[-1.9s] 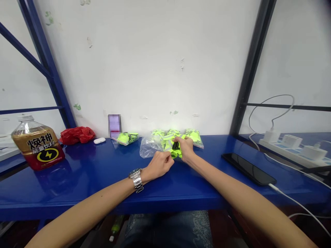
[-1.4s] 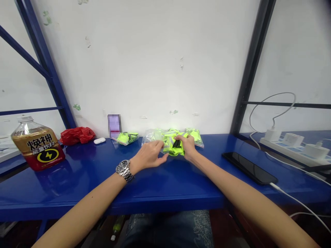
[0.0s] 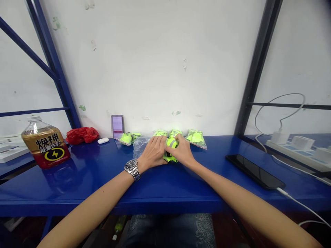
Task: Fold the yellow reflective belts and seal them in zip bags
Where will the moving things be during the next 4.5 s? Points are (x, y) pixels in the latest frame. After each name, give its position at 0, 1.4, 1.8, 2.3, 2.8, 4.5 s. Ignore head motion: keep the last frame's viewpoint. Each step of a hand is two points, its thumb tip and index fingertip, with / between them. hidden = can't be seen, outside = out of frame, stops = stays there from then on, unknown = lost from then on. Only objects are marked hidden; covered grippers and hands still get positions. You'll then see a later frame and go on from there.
yellow reflective belt: (171, 149) (171, 155) (169, 156) (167, 157) (166, 155) hidden
clear zip bag: (145, 147) (146, 149) (148, 149) (151, 149) (150, 149) (153, 151)
left hand: (166, 157)/(169, 138) (163, 154)/(170, 143) (167, 157)/(170, 145) (167, 157)/(169, 147) (169, 160)/(171, 145) (174, 163)/(177, 142)
right hand: (166, 146)/(174, 142) (168, 154)/(168, 152) (166, 152)/(169, 154) (168, 156)/(171, 157) (166, 149)/(168, 152) (167, 149)/(167, 149)

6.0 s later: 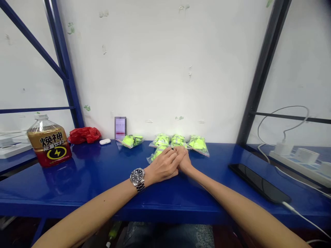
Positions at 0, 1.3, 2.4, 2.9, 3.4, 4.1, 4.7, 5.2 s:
yellow reflective belt: (158, 154) (166, 163) (165, 165) (159, 160) (153, 156) (162, 151) (163, 153) (164, 158)
clear zip bag: (156, 156) (163, 162) (165, 165) (157, 161) (153, 157) (162, 149) (163, 150) (164, 156)
left hand: (178, 167)/(188, 152) (174, 167)/(178, 146) (167, 170)/(179, 152) (166, 172)/(179, 159) (174, 167)/(180, 165) (153, 148)/(154, 147) (153, 138)/(151, 137) (154, 139)/(152, 139)

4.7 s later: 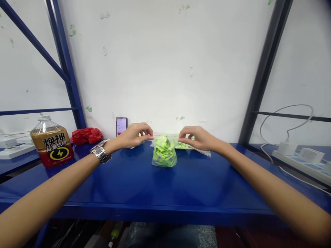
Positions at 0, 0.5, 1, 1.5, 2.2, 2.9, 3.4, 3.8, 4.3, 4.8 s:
yellow reflective belt: (164, 153) (166, 158) (161, 157) (165, 157) (165, 158) (166, 160) (166, 160) (167, 162) stops
clear zip bag: (165, 150) (166, 156) (161, 154) (166, 154) (165, 155) (166, 157) stops
left hand: (155, 138)/(152, 138) (156, 139)/(154, 139) (153, 135)/(155, 129) (151, 137)/(154, 133) (152, 138)/(154, 131) (156, 141)/(155, 141) (155, 141)/(153, 142) (155, 141)/(154, 144) (160, 143)/(158, 144) (159, 143)/(158, 145)
right hand: (179, 142)/(179, 143) (181, 140)/(181, 143) (181, 137)/(177, 130) (175, 137)/(179, 139) (180, 138)/(181, 141) (178, 141)/(179, 142) (178, 141)/(179, 143) (179, 142)/(180, 145) (175, 142)/(176, 143) (176, 142)/(176, 144)

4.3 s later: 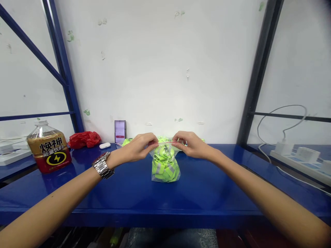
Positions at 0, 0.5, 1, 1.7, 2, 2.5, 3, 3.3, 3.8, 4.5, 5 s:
yellow reflective belt: (165, 165) (165, 166) (165, 167) (165, 167) (165, 167) (165, 167) (165, 167) (165, 167) (165, 167) (162, 170) (140, 156)
clear zip bag: (165, 162) (165, 162) (165, 163) (165, 163) (165, 164) (165, 164) (165, 164) (165, 164) (165, 163) (162, 167) (141, 157)
left hand: (158, 146)/(157, 147) (158, 146)/(157, 148) (157, 147)/(155, 148) (158, 146)/(156, 148) (161, 147)/(160, 148) (161, 147)/(160, 149) (163, 147)/(162, 148) (163, 147)/(160, 150) (155, 146)/(152, 148) (160, 167)/(157, 153) (139, 162)/(145, 155)
right hand: (174, 145)/(174, 145) (174, 145)/(175, 147) (174, 146)/(172, 147) (176, 145)/(174, 148) (171, 146)/(171, 148) (171, 146)/(173, 148) (170, 147)/(170, 149) (167, 148)/(169, 149) (173, 146)/(173, 147) (169, 148)/(170, 149) (172, 155)/(172, 158)

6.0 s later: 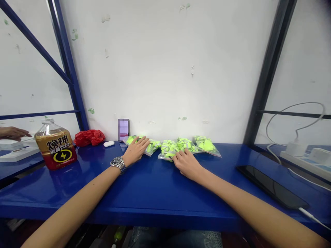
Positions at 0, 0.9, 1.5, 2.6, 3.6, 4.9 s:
left hand: (142, 150)/(151, 143) (172, 154)/(168, 159) (173, 157)/(169, 160) (171, 159)/(171, 161) (166, 155)/(164, 156) (158, 143)/(161, 146)
right hand: (180, 162)/(176, 161) (172, 156)/(174, 160) (174, 158)/(173, 161) (172, 156)/(174, 160) (178, 154)/(180, 158) (183, 143)/(183, 150)

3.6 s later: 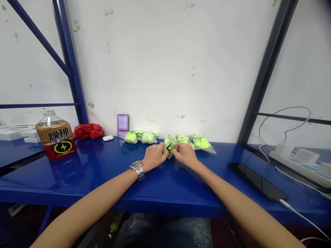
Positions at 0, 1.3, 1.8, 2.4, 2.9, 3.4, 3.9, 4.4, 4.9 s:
yellow reflective belt: (170, 145) (168, 145) (170, 144) (176, 144) (171, 149) (144, 151) (142, 161) (144, 167) (140, 157)
clear zip bag: (170, 146) (168, 146) (169, 144) (175, 145) (172, 149) (163, 139) (162, 141) stops
left hand: (164, 150)/(162, 151) (157, 138)/(160, 142) (159, 138)/(160, 138) (162, 139)/(160, 145) (167, 151)/(166, 151) (133, 157)/(135, 159) (138, 167)/(135, 170) (130, 183)/(132, 182) (124, 157)/(126, 141)
right hand: (175, 150)/(177, 153) (181, 139)/(181, 146) (186, 134)/(179, 141) (195, 132)/(192, 143) (191, 131)/(190, 144) (173, 123)/(173, 129) (153, 143)/(154, 142) unknown

